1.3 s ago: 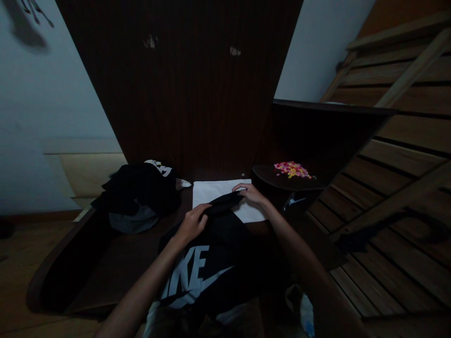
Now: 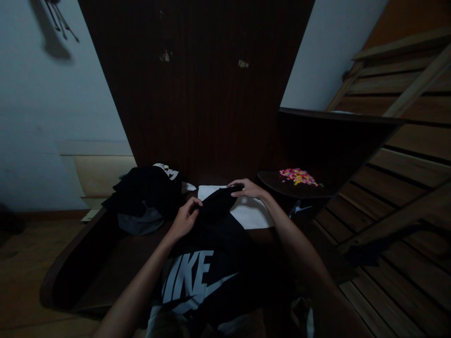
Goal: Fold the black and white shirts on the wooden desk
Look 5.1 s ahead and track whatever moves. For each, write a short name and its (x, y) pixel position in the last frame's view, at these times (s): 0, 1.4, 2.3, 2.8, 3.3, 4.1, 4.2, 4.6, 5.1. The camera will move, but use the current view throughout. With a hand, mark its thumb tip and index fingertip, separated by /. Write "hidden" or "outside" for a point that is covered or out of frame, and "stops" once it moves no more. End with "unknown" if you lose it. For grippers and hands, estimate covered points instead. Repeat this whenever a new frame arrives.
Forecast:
black Nike shirt: (210, 255) (210, 241) (213, 243) (216, 249) stops
left hand: (198, 211)/(201, 206) (203, 163)/(210, 165) (228, 169)/(216, 158) (226, 189)/(223, 190) (222, 189)/(220, 188) (222, 188)/(223, 195) stops
right hand: (231, 196)/(228, 187) (225, 150)/(229, 150) (228, 165)/(225, 158) (233, 164)/(231, 162) (235, 164)/(235, 162) (239, 167)/(250, 165) (240, 167)/(253, 164) (239, 167)/(241, 163) (240, 169)/(238, 169)

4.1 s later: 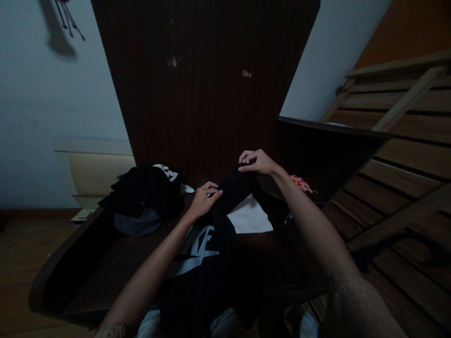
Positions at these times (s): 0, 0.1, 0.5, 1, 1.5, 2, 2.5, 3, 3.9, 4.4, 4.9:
black Nike shirt: (214, 250) (214, 250) (215, 249) (214, 250) (215, 248) (216, 229) (207, 222) (195, 229) (187, 239) (186, 240) (182, 202)
left hand: (222, 192)/(222, 198) (222, 191)/(222, 197) (223, 192)/(223, 198) (221, 190)/(221, 197) (218, 196)/(218, 200) (206, 211)/(209, 211) (181, 230)/(187, 230) (143, 243)/(153, 232) (146, 230)/(143, 245) (140, 239)/(139, 240) (110, 211)/(108, 209)
right hand: (239, 171)/(250, 170) (241, 171)/(252, 169) (239, 171)/(241, 168) (240, 173)/(238, 173) (245, 164)/(242, 166) (254, 145)/(251, 144) (263, 159)/(261, 158) (265, 170)/(263, 170) (240, 189)/(236, 188) (239, 189)/(235, 187) (272, 170)/(268, 167)

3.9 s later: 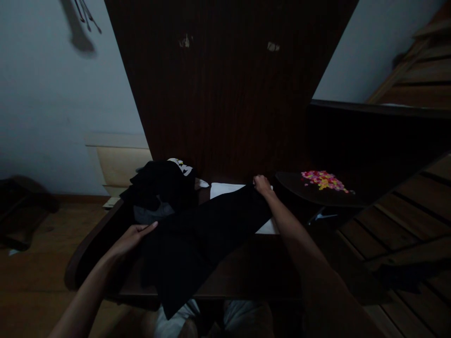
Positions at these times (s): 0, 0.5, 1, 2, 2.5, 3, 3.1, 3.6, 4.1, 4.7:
black Nike shirt: (201, 235) (200, 235) (196, 199) (211, 243) (210, 242) (210, 243) (210, 243) (215, 243) (212, 244) (210, 245)
left hand: (161, 224)/(159, 237) (156, 233)/(156, 232) (128, 205)/(126, 203) (148, 203)/(141, 212) (148, 217)/(143, 223) (150, 234)/(147, 233) (153, 242)/(146, 232) (149, 248)/(150, 231) (137, 244)/(134, 225) (142, 236)/(136, 228)
right hand: (257, 185)/(253, 184) (256, 185)/(252, 183) (297, 166)/(293, 163) (285, 206)/(283, 204) (276, 212)/(272, 211) (274, 212)/(272, 211) (274, 212)/(272, 211) (289, 229)/(286, 217) (293, 232)/(294, 224) (288, 232)/(290, 223)

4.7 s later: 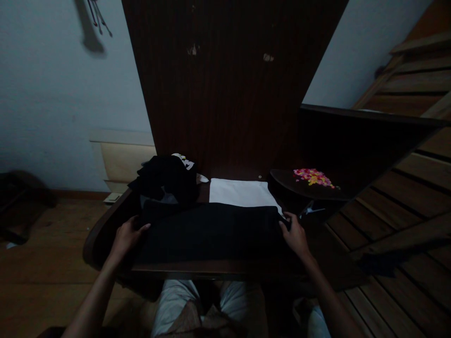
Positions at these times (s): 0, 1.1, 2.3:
left hand: (148, 223)/(141, 217) (146, 205)/(141, 206) (151, 200)/(139, 200)
right hand: (281, 221)/(282, 214) (262, 209)/(261, 207) (256, 202)/(253, 196)

